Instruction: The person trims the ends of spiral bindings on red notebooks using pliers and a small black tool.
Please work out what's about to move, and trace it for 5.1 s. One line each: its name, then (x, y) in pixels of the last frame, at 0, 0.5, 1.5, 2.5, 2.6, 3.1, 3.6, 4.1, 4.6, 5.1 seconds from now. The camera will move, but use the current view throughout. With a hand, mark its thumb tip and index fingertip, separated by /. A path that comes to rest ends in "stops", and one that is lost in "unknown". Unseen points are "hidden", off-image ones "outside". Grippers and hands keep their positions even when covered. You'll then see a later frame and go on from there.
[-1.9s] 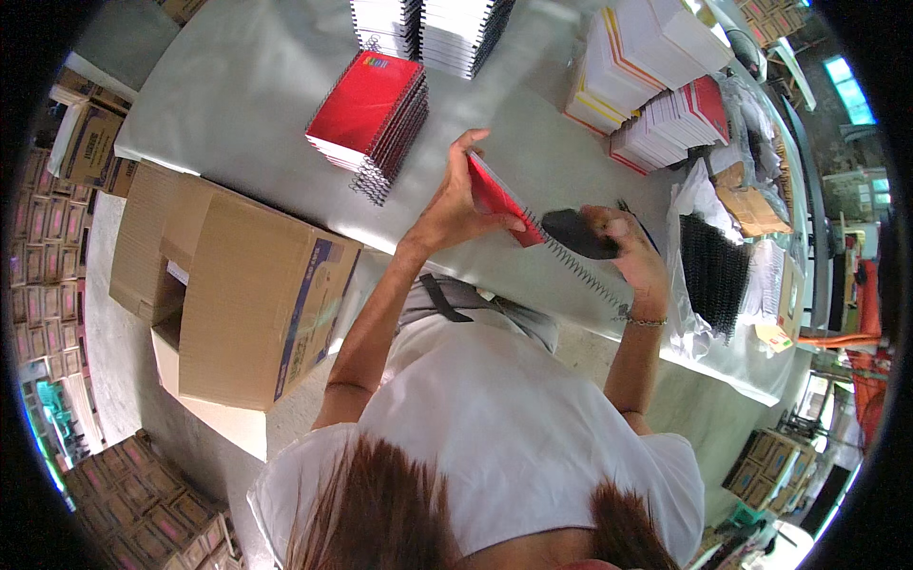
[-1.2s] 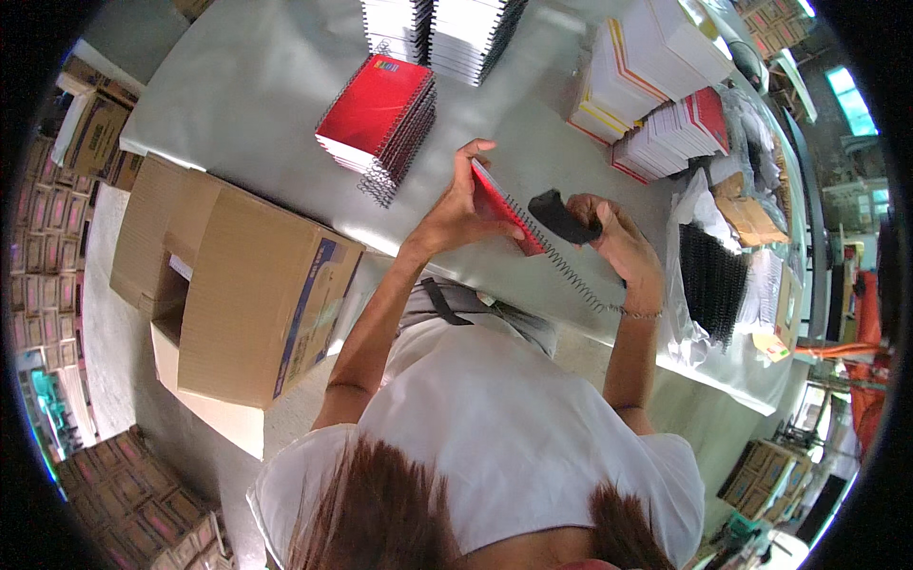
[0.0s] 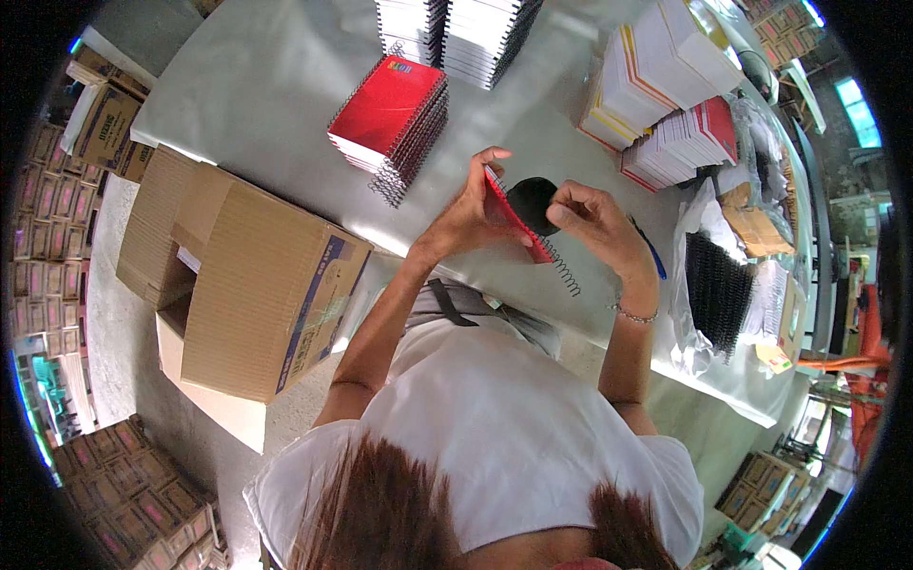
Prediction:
red notebook: (515, 217) (532, 212) (546, 203) (545, 202) (549, 204) (411, 72) (383, 100) stops
red notebook: hidden hidden hidden hidden hidden (721, 123) (721, 123) (721, 123) (725, 179) (526, 199)
small black rounded tool: (534, 205) (578, 175) (592, 188) stops
blue-handled pliers: (649, 248) (649, 248) (529, 233) (518, 248) (541, 257) (641, 244) (648, 257) stops
black spiral coil: (539, 237) (548, 210) (552, 190) (545, 186) (550, 192) (393, 41) (369, 76) (369, 76) hidden hidden
left hand: (525, 245)/(502, 151) (539, 225)/(505, 156) (504, 201)/(513, 181) (493, 203)/(513, 186) (491, 206)/(514, 190) (361, 78)/(357, 73) (334, 110)/(329, 115) (312, 116)/(290, 107) (563, 162)/(549, 115) (524, 194)/(536, 180)
right hand: (546, 204)/(554, 216) (584, 194)/(594, 185) (497, 258)/(527, 215) (510, 253)/(515, 227) (545, 243)/(510, 236) (626, 247)/(645, 232) (661, 232)/(673, 216) (730, 132)/(729, 130) (707, 202)/(721, 185) (700, 252)/(711, 252)

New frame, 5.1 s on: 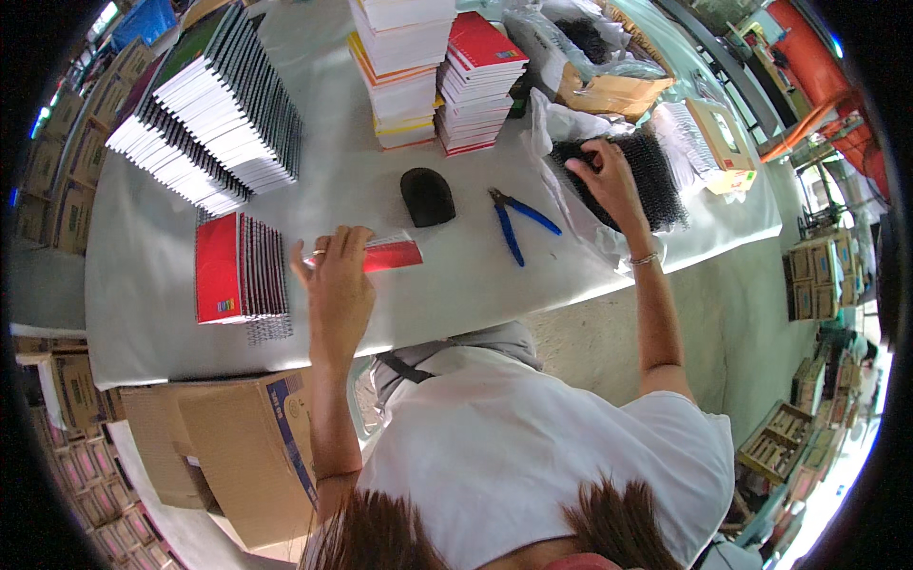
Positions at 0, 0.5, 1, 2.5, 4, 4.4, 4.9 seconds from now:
small black rounded tool: (427, 197) (427, 197) (427, 197) (427, 197) (446, 235) (419, 242) (419, 250)
black spiral coil: hidden hidden (452, 230) (449, 228) (454, 272) (468, 276) (451, 273)
left hand: (364, 257)/(365, 237) (431, 264)/(393, 251) (421, 260)/(395, 249) (401, 254)/(390, 237) (399, 276)/(338, 244) (395, 274)/(339, 243) (395, 279)/(311, 231)
right hand: (576, 160)/(587, 150) (577, 150)/(573, 140) (445, 242)/(441, 228) (432, 243)/(435, 233) (472, 218)/(445, 230) (436, 262)/(436, 241) (434, 264)/(440, 247)

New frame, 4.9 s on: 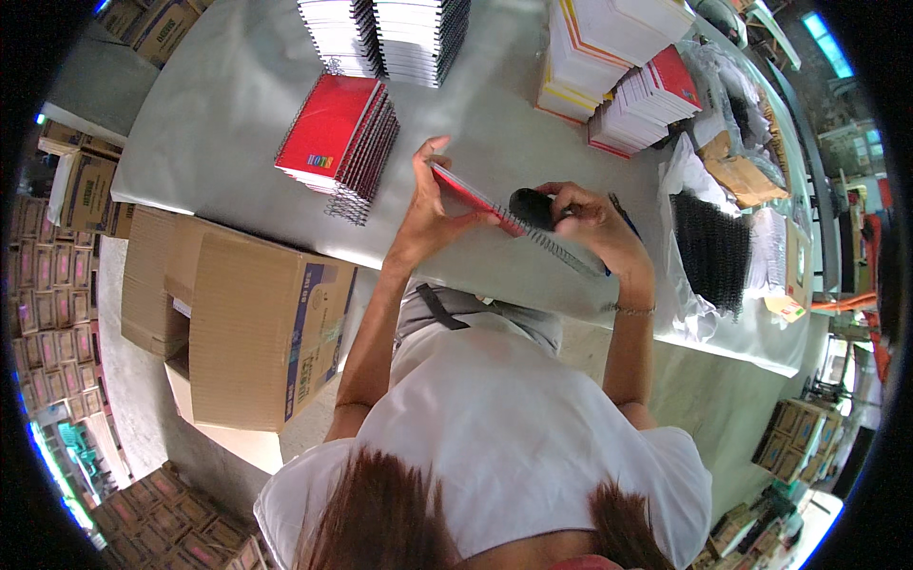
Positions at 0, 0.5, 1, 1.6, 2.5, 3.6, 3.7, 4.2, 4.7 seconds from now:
red notebook: (475, 198) (467, 196) (466, 197) (485, 227) (472, 251) (481, 244) (482, 244) (505, 206) (499, 209)
small black rounded tool: (535, 209) (523, 221) (511, 213) (515, 211) (509, 206) (504, 212) (490, 211) (545, 174) (545, 174)
blue-handled pliers: (622, 219) (622, 219) (622, 219) (622, 219) (622, 219) (622, 219) (622, 219) (622, 219) (571, 241)
black spiral coil: (552, 247) (539, 259) (547, 264) (539, 261) (477, 257) (507, 257) (502, 256) (512, 190) (495, 185)
left hand: (495, 224)/(442, 136) (492, 232)/(446, 140) (488, 228)/(451, 146) (478, 221)/(460, 176) (451, 250)/(453, 213) (460, 250)/(471, 178) (463, 248)/(471, 177) (482, 207)/(465, 177) (472, 205)/(466, 184)
right hand: (551, 230)/(554, 218) (543, 234)/(548, 222) (531, 242)/(538, 223) (529, 224)/(539, 223) (504, 254)/(526, 231) (511, 227)/(519, 220) (500, 231)/(514, 221) (594, 199)/(624, 178) (551, 261)/(580, 222)

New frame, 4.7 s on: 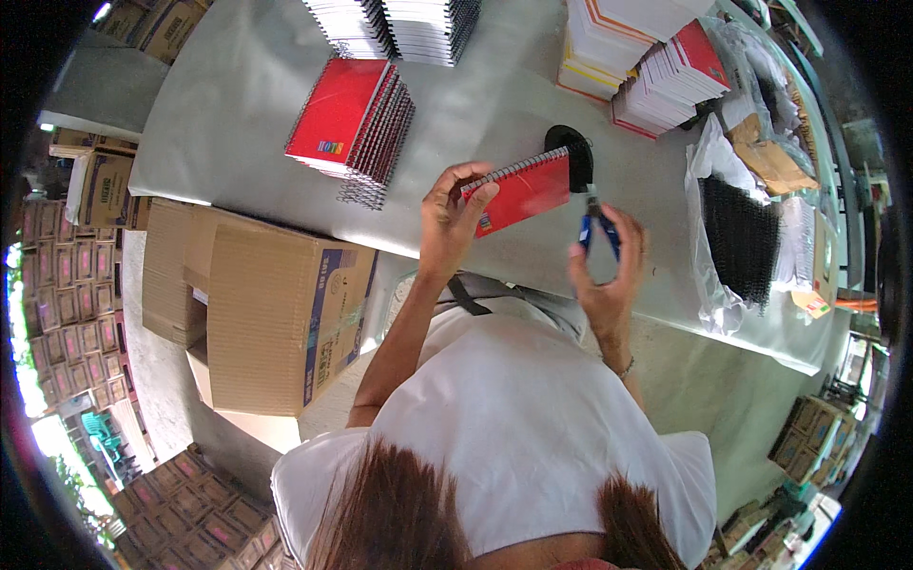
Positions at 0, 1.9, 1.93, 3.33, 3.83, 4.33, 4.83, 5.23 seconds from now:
red notebook: (521, 192) (530, 203) (530, 203) (326, 78) (345, 120) (344, 123) (338, 109) (338, 109)
red notebook: (700, 53) (700, 53) (700, 53) (700, 53) (700, 53) (700, 53) (720, 81) (587, 166)
blue-handled pliers: (595, 228) (502, 259) (502, 259) (636, 187) (639, 194) stops
black spiral coil: (516, 167) (521, 185) (522, 185) (328, 35) (372, 112) stops
left hand: (492, 188)/(486, 166) (481, 217)/(484, 195) (481, 217)/(484, 195) (256, 48)/(279, 24) (381, 58)/(408, 59) (382, 59)/(412, 51) (561, 89)/(579, 77) (577, 166)/(579, 139)
right hand: (574, 246)/(605, 207) (500, 280)/(506, 233) (500, 280)/(506, 233) (631, 191)/(641, 171) (652, 174)/(659, 156) (711, 83)/(724, 54) (746, 125)/(747, 103) (649, 226)/(650, 193)

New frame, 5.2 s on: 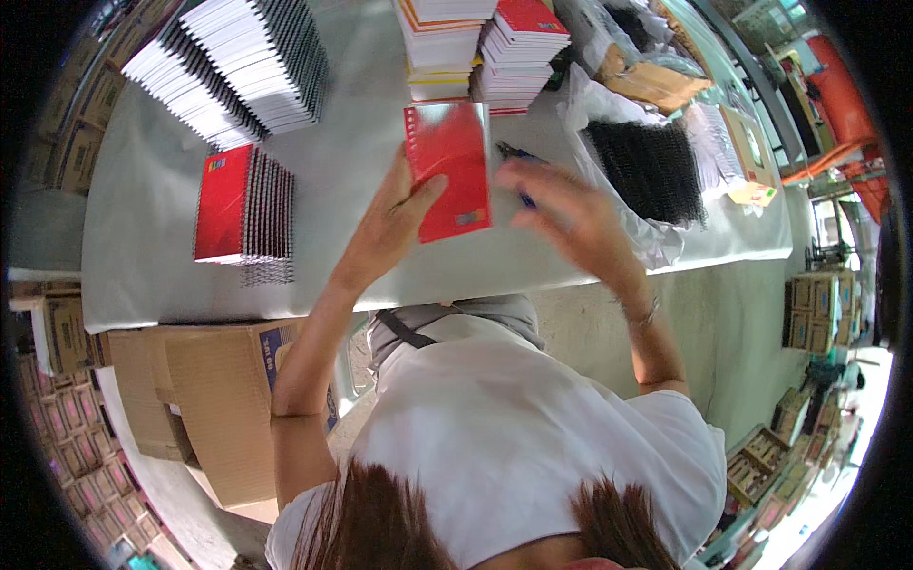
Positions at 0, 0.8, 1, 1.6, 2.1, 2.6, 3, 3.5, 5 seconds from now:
red notebook: (448, 171) (397, 210) (399, 208) (409, 192) (409, 191) (405, 202) (403, 206) (396, 211) (400, 202)
black spiral coil: hidden hidden hidden hidden hidden hidden hidden (651, 121) (488, 178)
left hand: (441, 174)/(439, 148) (457, 219)/(411, 189) (462, 213)/(418, 188) (474, 192)/(438, 182) (477, 195)/(444, 181) (464, 212)/(435, 194) (454, 211)/(427, 192) (448, 213)/(425, 194) (438, 207)/(425, 185)
right hand: (533, 201)/(522, 169) (627, 133)/(623, 122) (636, 134)/(633, 125) (639, 127)/(634, 120) (653, 107)/(649, 91) (604, 125)/(597, 109) (612, 124)/(608, 117) (650, 108)/(639, 102) (469, 193)/(458, 172)

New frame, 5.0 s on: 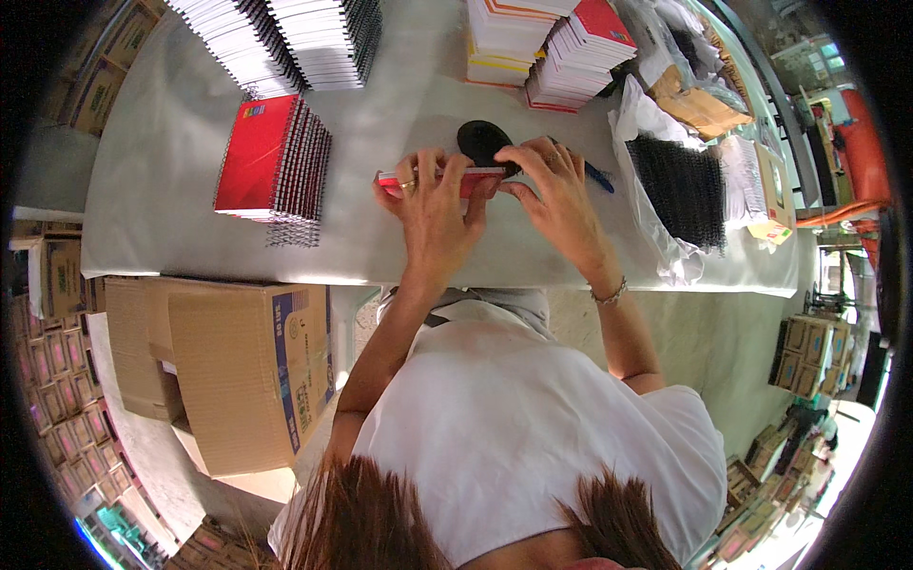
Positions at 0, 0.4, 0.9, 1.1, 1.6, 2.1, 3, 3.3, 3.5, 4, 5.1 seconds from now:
red notebook: (441, 181) (441, 182) (442, 185) (435, 188) (439, 188) (434, 191) (432, 192) (429, 191) (432, 193) (418, 188) (445, 197)
small black rounded tool: (485, 145) (485, 145) (487, 150) (488, 150) (468, 158) (486, 135) (503, 187) (497, 197) (495, 189) (489, 199) (497, 170)
black spiral coil: (535, 171) (536, 170) (529, 199) (530, 231) (527, 226) (523, 228) (532, 229) (516, 229) (518, 223) (505, 248) (522, 218)
left hand: (477, 191)/(469, 167) (478, 188)/(467, 165) (447, 195)/(427, 172) (438, 194)/(413, 156) (463, 207)/(408, 156) (463, 214)/(405, 160) (460, 215)/(407, 160) (458, 212)/(408, 160) (458, 212)/(407, 161) (461, 217)/(389, 138) (457, 204)/(414, 147)
right hand: (513, 182)/(506, 160) (506, 179)/(505, 161) (504, 178)/(493, 152) (504, 182)/(485, 145) (497, 196)/(490, 161) (492, 173)/(506, 145) (516, 223)/(484, 167) (504, 222)/(478, 177) (498, 215)/(477, 175) (498, 222)/(474, 168) (502, 195)/(486, 146)

